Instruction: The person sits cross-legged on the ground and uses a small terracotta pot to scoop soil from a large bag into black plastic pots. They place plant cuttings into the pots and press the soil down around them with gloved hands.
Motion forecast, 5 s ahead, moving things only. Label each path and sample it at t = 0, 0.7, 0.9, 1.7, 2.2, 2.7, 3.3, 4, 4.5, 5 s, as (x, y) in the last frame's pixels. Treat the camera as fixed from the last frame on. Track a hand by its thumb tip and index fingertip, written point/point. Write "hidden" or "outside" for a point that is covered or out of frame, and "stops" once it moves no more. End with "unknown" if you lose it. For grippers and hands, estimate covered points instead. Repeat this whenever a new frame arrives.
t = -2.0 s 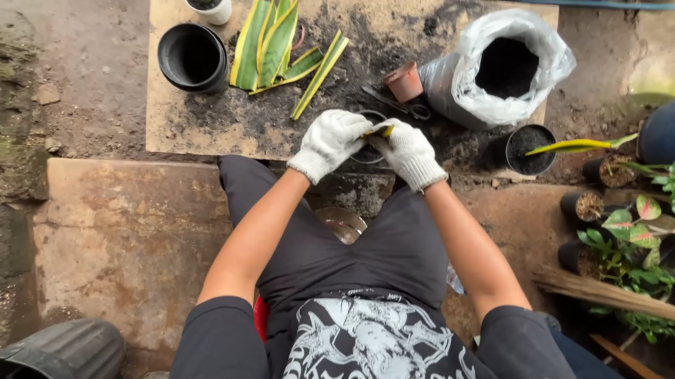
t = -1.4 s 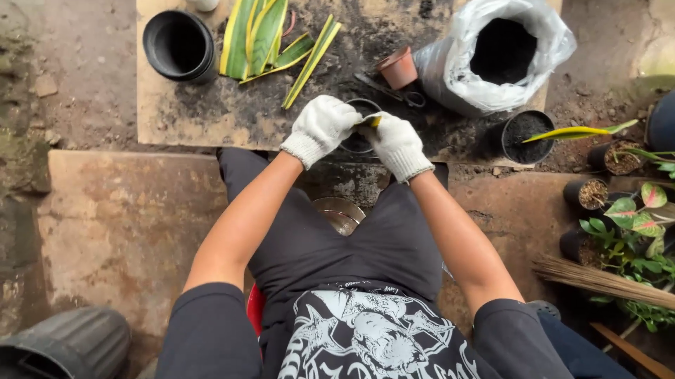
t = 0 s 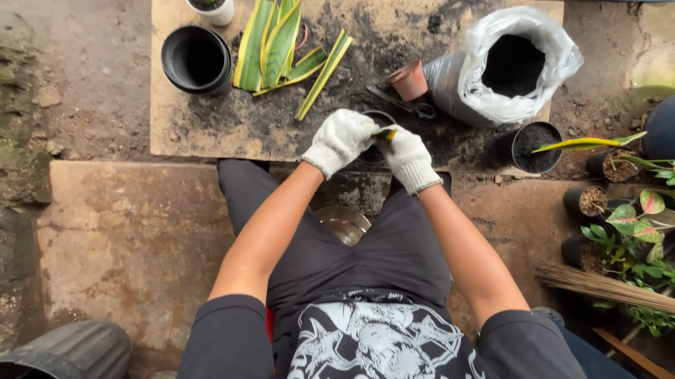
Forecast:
small terracotta pot: (408, 81) (408, 81) (408, 81) (401, 82) (418, 59) (544, 78) (581, 81) (533, 80) (537, 83) (560, 83)
left hand: (374, 144)/(370, 128) (378, 143)/(375, 122) (374, 151)/(370, 120) (349, 159)/(342, 114) (375, 66)/(361, 53) (510, 70)/(502, 61) (512, 92)/(507, 90) (519, 80)/(513, 73) (500, 83)/(509, 77) (504, 82)/(530, 58)
right hand: (378, 143)/(380, 137) (383, 141)/(384, 130) (393, 141)/(394, 129) (395, 91)/(408, 77) (419, 76)/(439, 47) (542, 96)/(598, 50) (564, 109)/(612, 61) (533, 92)/(549, 73) (541, 92)/(559, 72) (572, 95)/(570, 70)

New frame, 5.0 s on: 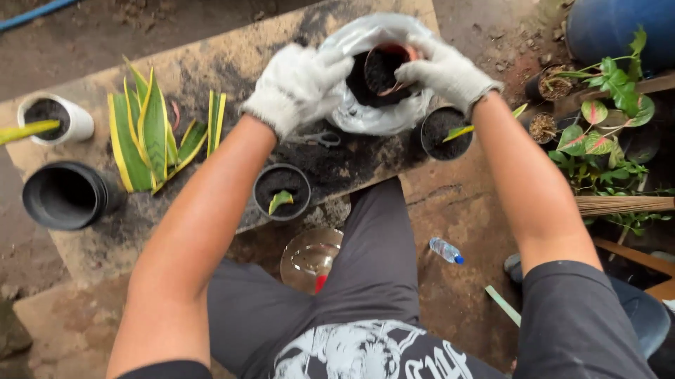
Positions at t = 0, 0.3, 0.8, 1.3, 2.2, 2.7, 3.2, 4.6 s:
small terracotta pot: (389, 69) (394, 69) (408, 49) (375, 100) (298, 167) (290, 165) (283, 163) (299, 170)
left hand: (337, 97)/(344, 67) (337, 97)/(333, 81) (340, 88)/(329, 83) (262, 140)/(261, 133) (242, 187)/(244, 192) (245, 187)/(246, 186) (253, 193)/(254, 200) (257, 194)/(261, 203)
right hand: (405, 77)/(395, 50) (408, 81)/(407, 39) (425, 51)/(421, 46) (401, 118)/(374, 74) (302, 183)/(307, 140) (292, 182)/(297, 140) (285, 182)/(288, 137) (297, 189)/(308, 146)

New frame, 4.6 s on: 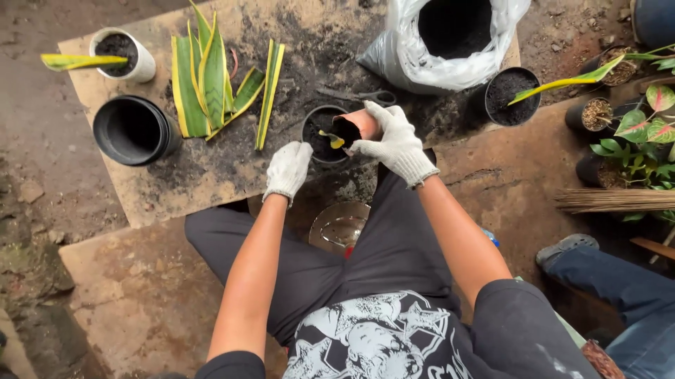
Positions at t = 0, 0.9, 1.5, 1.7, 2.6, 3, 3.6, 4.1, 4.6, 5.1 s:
small terracotta pot: (355, 127) (360, 120) (366, 129) (369, 130) (373, 128) (371, 129) (372, 128) (372, 119) (374, 124) (371, 132)
left hand: (309, 146)/(309, 157) (310, 149)/(312, 163) (309, 148)/(312, 160) (322, 157)/(333, 162) (339, 158)/(340, 160) (323, 144)/(322, 155) (323, 145)/(323, 158) (321, 151)/(319, 168) (320, 149)/(326, 160) (320, 151)/(326, 165)
right hand: (352, 147)/(368, 104) (361, 139)/(370, 95) (365, 148)/(383, 104) (367, 145)/(387, 104) (369, 140)/(395, 107) (366, 144)/(391, 107) (366, 142)/(391, 106) (369, 133)/(389, 95) (373, 140)/(390, 101) (367, 150)/(385, 109)

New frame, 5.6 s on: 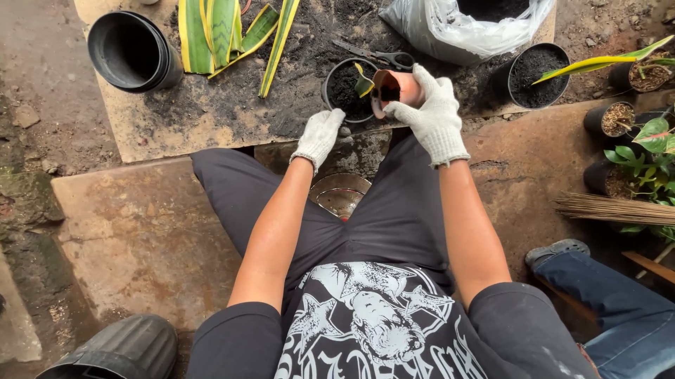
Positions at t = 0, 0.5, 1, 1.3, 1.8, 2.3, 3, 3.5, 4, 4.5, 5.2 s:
small terracotta pot: (395, 92) (399, 84) (392, 75) (393, 77) (394, 89) (401, 89) (402, 89) (406, 97) (419, 95) (395, 100) outside
right hand: (391, 111)/(417, 69) (387, 107)/(415, 58) (387, 96)/(410, 49) (387, 99)/(409, 51) (395, 107)/(416, 66) (396, 103)/(426, 67) (399, 110)/(426, 66) (396, 115)/(426, 72) (418, 106)/(449, 75) (393, 114)/(423, 77) outside

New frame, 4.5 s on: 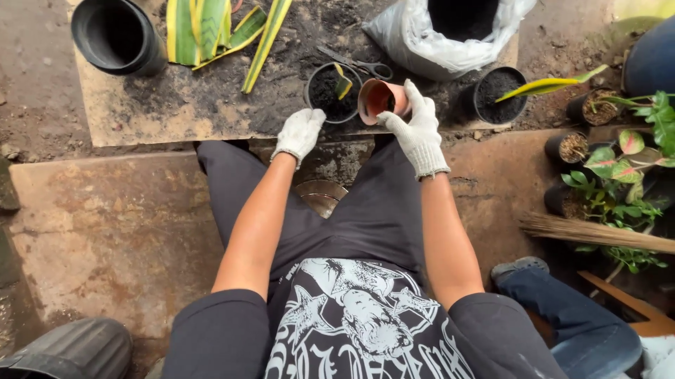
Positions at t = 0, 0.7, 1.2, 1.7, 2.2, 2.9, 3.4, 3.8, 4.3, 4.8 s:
small terracotta pot: (382, 101) outside outside outside (390, 112) (384, 111) (388, 107) (392, 109) (409, 100) (423, 106)
black plastic pot with soil: (333, 93) (339, 81) (339, 81) (344, 82) (346, 84) (347, 97) (348, 95) (347, 93) (338, 91) (332, 98)
left hand: (322, 111)/(319, 121) (317, 103)/(319, 117) (322, 103)/(324, 117) (332, 108)/(342, 116) (324, 91)/(326, 108) (346, 122)/(340, 128) (347, 124)/(339, 132) (342, 118)/(335, 128) (309, 101)/(308, 115) (317, 116)/(315, 127)
right hand: (380, 113)/(408, 82) (451, 11)/outside outside (504, 22)/outside (390, 112)/(416, 93) (376, 110)/(409, 95) (373, 111)/(408, 90) (376, 114)/(413, 90) (411, 105)/(429, 89) (427, 113)/(432, 99)

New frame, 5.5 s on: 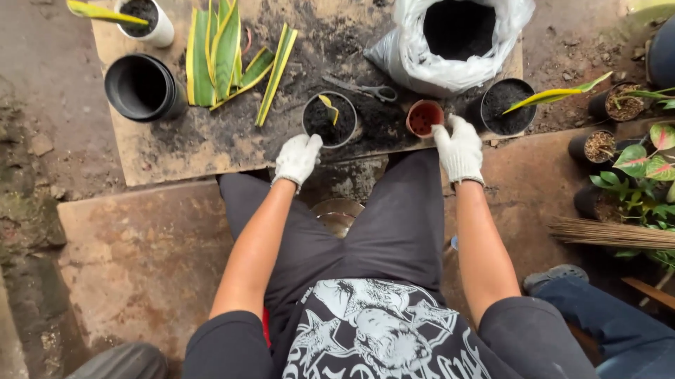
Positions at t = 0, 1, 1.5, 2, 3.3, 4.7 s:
left hand: (318, 139)/(317, 154) (340, 151)/(332, 116) (341, 149)/(335, 111) (342, 154)/(335, 115) (347, 159)/(345, 127) (349, 153)/(341, 108)
right hand: (435, 126)/(449, 118) (342, 157)/(351, 116) (334, 151)/(347, 111) (334, 156)/(346, 115) (336, 158)/(352, 122) (342, 147)/(343, 104)

